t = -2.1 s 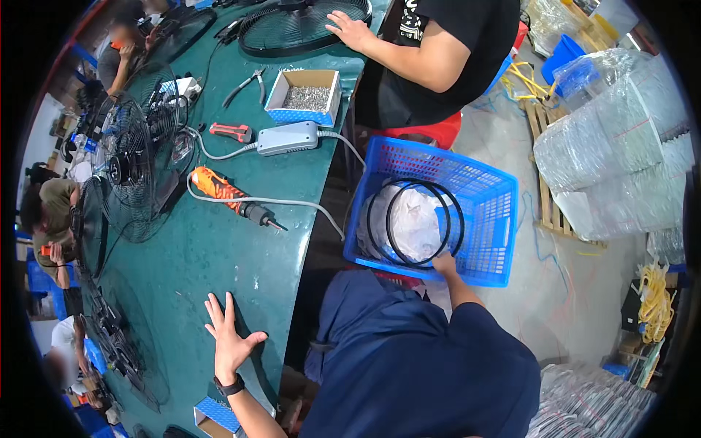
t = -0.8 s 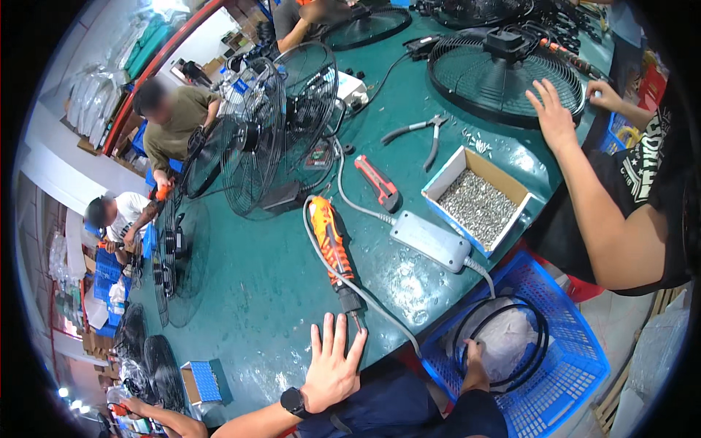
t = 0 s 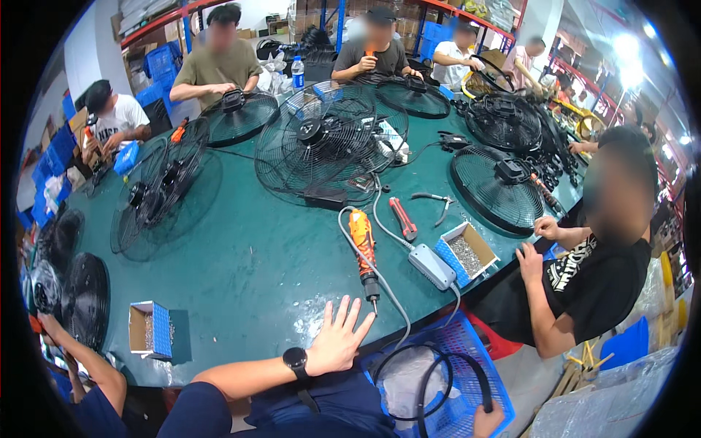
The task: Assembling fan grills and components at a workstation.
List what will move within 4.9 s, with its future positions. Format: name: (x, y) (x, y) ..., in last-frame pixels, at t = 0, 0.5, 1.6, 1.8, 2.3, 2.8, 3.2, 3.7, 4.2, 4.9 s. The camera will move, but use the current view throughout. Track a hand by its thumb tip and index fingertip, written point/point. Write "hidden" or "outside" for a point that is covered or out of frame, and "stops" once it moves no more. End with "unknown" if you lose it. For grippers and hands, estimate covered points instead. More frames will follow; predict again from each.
large black plastic ring: (456, 403) (525, 334) (223, 232) (221, 221) (234, 228) (231, 198) (234, 231) (221, 219) (222, 220) (216, 233)
left hand: (356, 352)/(373, 316) (305, 339)/(314, 294) (161, 293)/(141, 252) (158, 282)/(136, 254) (162, 265)/(148, 228) (198, 283)/(169, 256) (172, 275)/(162, 251) (158, 270)/(155, 258) (151, 274)/(144, 257) (140, 274)/(146, 253)
right hand: (482, 408)/(492, 403) (605, 424)/(619, 399) (340, 206)/(337, 200) (344, 204)/(348, 188) (358, 206)/(362, 189) (335, 212)/(356, 187) (357, 203)/(364, 186) (345, 205)/(362, 183) (358, 205)/(360, 189) (363, 202)/(349, 197)

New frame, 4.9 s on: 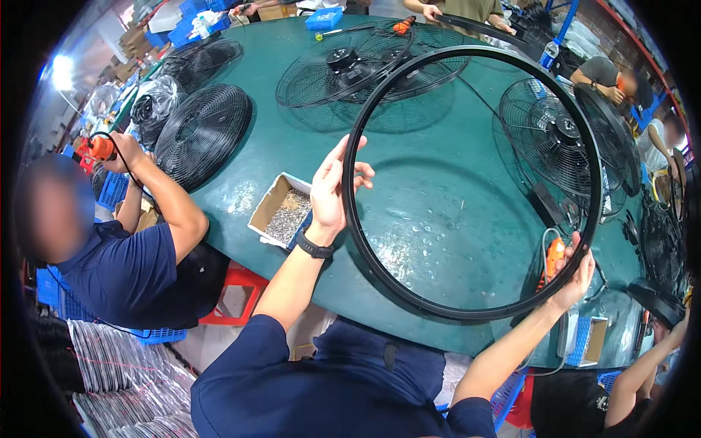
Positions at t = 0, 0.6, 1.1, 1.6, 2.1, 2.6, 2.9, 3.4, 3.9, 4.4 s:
large black plastic ring: (472, 182) (471, 186) (479, 184) (478, 182) (476, 183) (475, 187) (476, 187) (481, 195) (493, 184) (446, 243)
left hand: (335, 156)/(351, 134) (340, 159)/(354, 137) (340, 161)/(353, 138) (337, 161)/(351, 138) (333, 160)/(350, 137) (326, 157)/(352, 138) (324, 157)/(351, 138) (317, 157)/(348, 136) (319, 161)/(347, 135) (327, 216)/(327, 194)
right hand: (591, 257)/(583, 242) (587, 254)/(580, 243) (588, 255)/(584, 243) (590, 258)/(584, 246) (593, 260)/(586, 243) (598, 271)/(595, 243) (598, 271)/(596, 242) (597, 270)/(596, 243) (598, 273)/(597, 246) (550, 281)/(549, 273)

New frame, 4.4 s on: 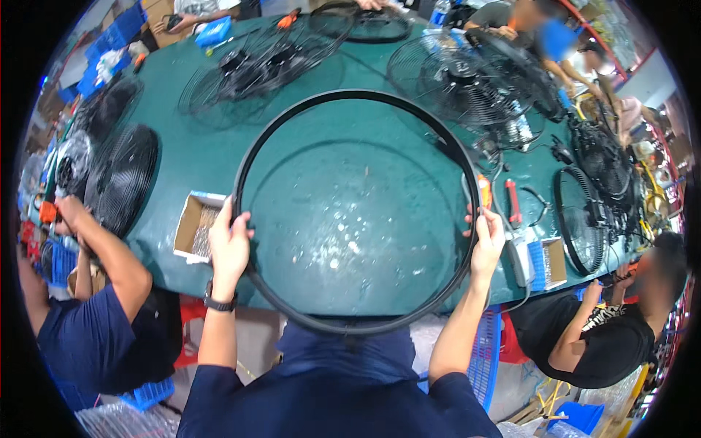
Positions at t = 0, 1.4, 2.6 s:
large black plastic ring: (356, 211) (372, 215) (362, 218)
left hand: (239, 221)/(234, 201) (258, 242)/(249, 217) (278, 264)/(261, 241)
right hand: (479, 218)/(477, 211) (446, 242)/(455, 232) (440, 240)/(462, 227)

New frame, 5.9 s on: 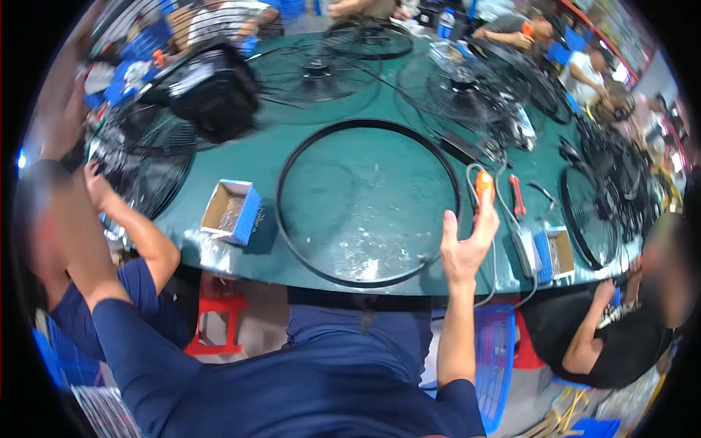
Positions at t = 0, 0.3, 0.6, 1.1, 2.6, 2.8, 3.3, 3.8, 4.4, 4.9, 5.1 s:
large black plastic ring: (368, 203) (368, 203) (368, 203) (368, 203) (378, 213) (382, 215) (380, 203) (362, 203) (353, 201) (341, 203) (340, 200)
black wire fan grill with motor housing and handle: hidden (345, 118) (368, 140) hidden (394, 212) (399, 216) (394, 192) (358, 195) (346, 193) (338, 196) (336, 194)
right hand: (446, 217)/(482, 195) (397, 220)/(484, 153) (404, 201)/(477, 142) (366, 200)/(333, 162) (435, 222)/(461, 204) (430, 221)/(459, 204) (440, 222)/(463, 207) (456, 198)/(470, 184) (419, 193)/(435, 158) (384, 199)/(358, 147) (385, 194)/(356, 145)

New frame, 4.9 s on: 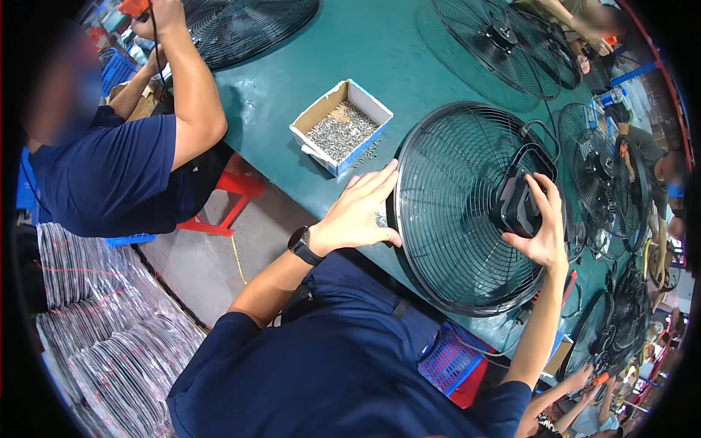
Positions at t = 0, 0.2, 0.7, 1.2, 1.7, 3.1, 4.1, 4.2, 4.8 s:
orange electric screwdriver: (550, 278) (550, 278) (550, 278) (550, 278) (550, 278) (550, 278) (549, 287) (553, 294) (556, 338)
left hand: (396, 244)/(397, 170) (396, 243)/(396, 170) (396, 246)/(395, 170) (384, 235)/(398, 166) (384, 240)/(398, 166) (385, 241)/(400, 166) (383, 236)/(394, 171) (384, 236)/(396, 172) (323, 128)/(325, 113)
right hand: (510, 238)/(529, 176) (512, 233)/(528, 172) (507, 232)/(528, 174) (545, 235)/(569, 215) (536, 263)/(551, 260) (539, 270)/(550, 261) (537, 295)/(552, 297) (546, 300)/(554, 301) (551, 320)/(566, 327)

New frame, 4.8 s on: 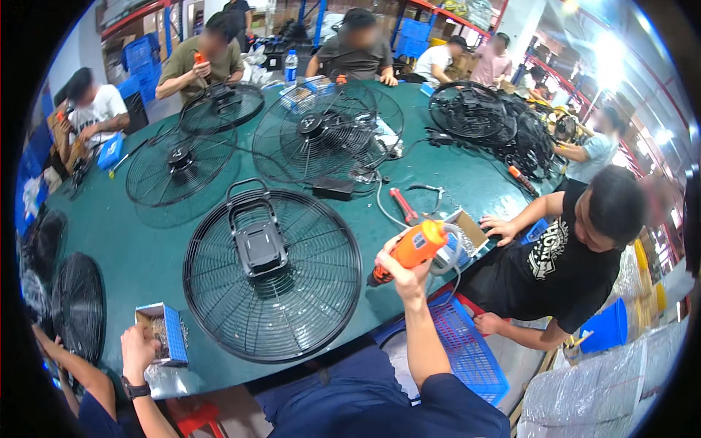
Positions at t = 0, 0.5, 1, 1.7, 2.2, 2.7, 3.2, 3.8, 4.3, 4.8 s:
orange electric screwdriver: (407, 252) (399, 264) (411, 261) (407, 260) (390, 256) (396, 238) (371, 240) (371, 258) stops
small handful of screws: hidden hidden (148, 332) (153, 345) (226, 422) hidden hidden hidden hidden hidden
left hand: (156, 345)/(149, 337) (172, 341)/(168, 339) (142, 323)/(145, 324) (144, 334)/(147, 325) (211, 420)/(213, 413) (213, 387)/(213, 381) (239, 360)/(207, 330) (236, 354)/(206, 327) (233, 351)/(203, 327) (231, 352)/(203, 328)
right hand: (379, 256)/(400, 237) (372, 265)/(390, 248) (388, 261)/(405, 244) (383, 263)/(396, 244) (365, 267)/(379, 245) (370, 250)/(378, 230) (345, 248)/(355, 221) (349, 258)/(362, 259) stops

